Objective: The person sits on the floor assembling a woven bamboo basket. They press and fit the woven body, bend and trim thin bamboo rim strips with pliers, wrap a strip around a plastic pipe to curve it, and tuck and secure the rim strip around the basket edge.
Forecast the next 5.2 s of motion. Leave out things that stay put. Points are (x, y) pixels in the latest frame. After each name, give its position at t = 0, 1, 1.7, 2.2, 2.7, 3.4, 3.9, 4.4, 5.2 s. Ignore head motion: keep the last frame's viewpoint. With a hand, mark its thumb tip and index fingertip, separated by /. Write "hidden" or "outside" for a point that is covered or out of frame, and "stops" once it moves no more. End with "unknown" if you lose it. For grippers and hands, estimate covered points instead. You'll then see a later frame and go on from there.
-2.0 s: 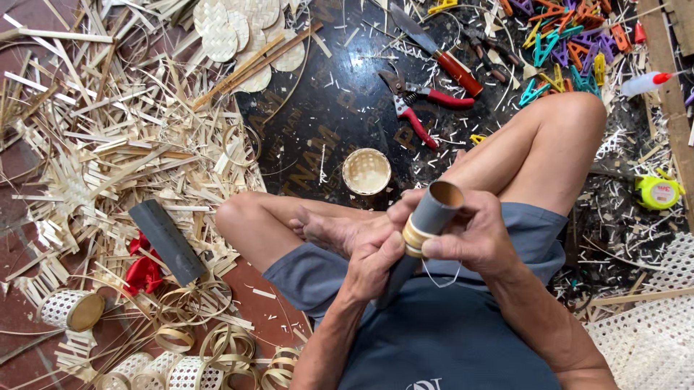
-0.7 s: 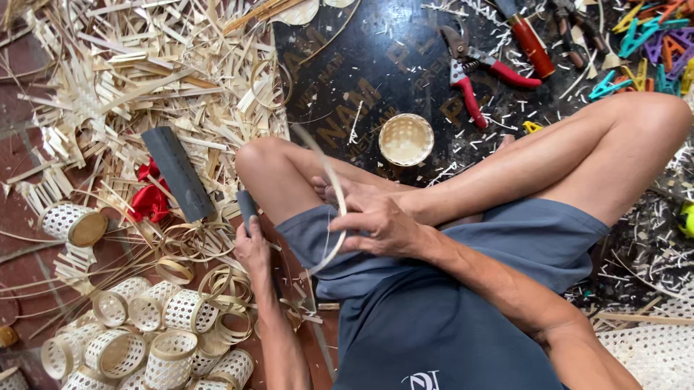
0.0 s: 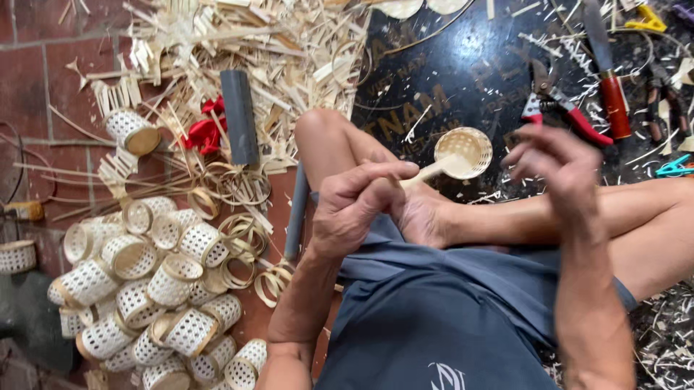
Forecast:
thin bamboo rim strip: (423, 175) (379, 129) (371, 131) (411, 141) (483, 165) (436, 190) (445, 182) (434, 181) (406, 198)
red-handled pruning shears: (550, 100) (528, 202) (493, 216) (563, 103) stops
dark metal pliers: (659, 87) (659, 87) (659, 87) (659, 87) (659, 87) (658, 92) (681, 101) (510, 219) (472, 254)
left hand: (378, 180)/(406, 164) (458, 160)/(455, 153) (444, 165)/(441, 163) (347, 153)/(354, 163) (398, 155)/(417, 164) (414, 200)/(419, 194) (441, 200)/(447, 191) (469, 200)/(473, 194) (446, 237)/(442, 233)
right hand: (525, 160)/(523, 135) (508, 201)/(525, 160) (491, 209)/(492, 182) (543, 110)/(579, 81) (583, 137)/(558, 132) (650, 99)/(657, 87) (656, 127)/(662, 117) (519, 250)/(518, 228) (488, 287)/(492, 282)

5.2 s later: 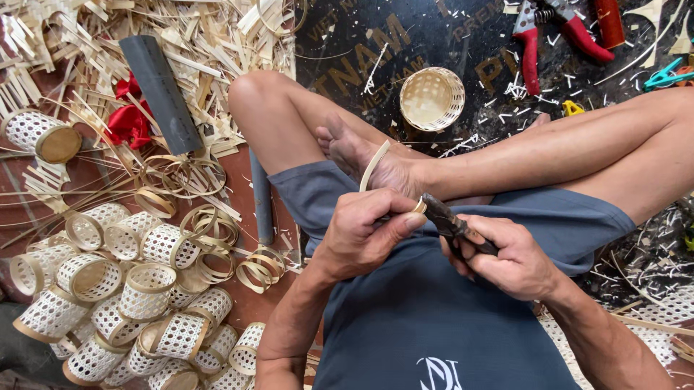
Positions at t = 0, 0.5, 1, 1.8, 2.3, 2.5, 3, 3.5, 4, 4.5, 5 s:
thin bamboo rim strip: (367, 179) (366, 181) (374, 180) (296, 124) (334, 138) (343, 139) (361, 141) (386, 142) (346, 146) (322, 105) hidden
dark metal pliers: (453, 227) (446, 233) (455, 238) (486, 174) (506, 201) (487, 198) (475, 206) (479, 213) (481, 192) (547, 114) (601, 50)
left hand: (420, 218)/(415, 213) (412, 229)/(408, 219) (423, 238)/(414, 225) (90, 154)/(130, 143) (430, 172)/(433, 162) (431, 169)/(429, 158) (429, 183)/(427, 174) (429, 198)/(431, 184) (436, 171)/(436, 159) (318, 138)/(323, 129) (385, 93)/(383, 76)
right hand: (474, 256)/(478, 252) (476, 268)/(457, 262) (477, 267)/(464, 261) (475, 201)/(461, 178) (488, 195)/(505, 180) (482, 197)/(496, 189) (484, 233)/(493, 234) (501, 246)/(492, 243) (479, 216)/(486, 211) (611, 34)/(607, 22) (549, 33)/(546, 40)

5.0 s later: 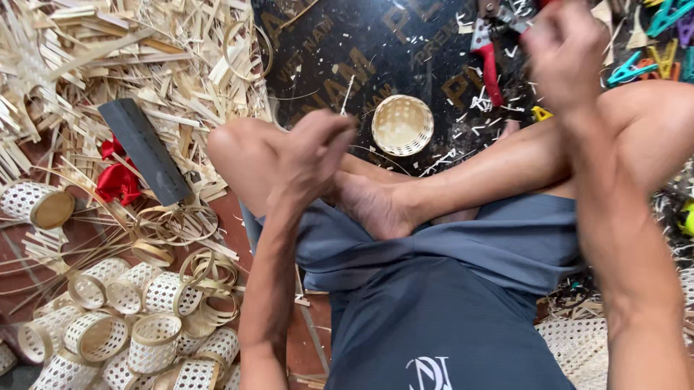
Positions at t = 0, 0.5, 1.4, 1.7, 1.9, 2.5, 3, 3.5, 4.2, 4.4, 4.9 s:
thin bamboo rim strip: hidden hidden (296, 110) (312, 115) (314, 122) (296, 153) (354, 168) (405, 102) (407, 70) stops
dark metal pliers: (547, 75) (590, 15) stops
small woven bamboo basket: (402, 125) (402, 111) (411, 109) (414, 133) (408, 131) (412, 100) (401, 106) (401, 106) (407, 96) stops
left hand: (351, 135)/(346, 120) (375, 126)/(373, 106) (381, 112)/(383, 97) (394, 130)/(400, 113) (397, 135)/(403, 118) (237, 197)/(231, 179) (224, 195)/(222, 180) (389, 178)/(392, 168) (407, 140)/(412, 125) (415, 133)/(414, 129) (408, 133)/(413, 127)
right hand: (501, 54)/(501, 60) (429, 129)/(434, 118) (446, 120)/(440, 103) (439, 120)/(437, 121) (439, 120)/(440, 121) (431, 108)/(438, 85) (508, 121)/(478, 100) (462, 159)/(444, 151) (438, 136)/(430, 127) stops

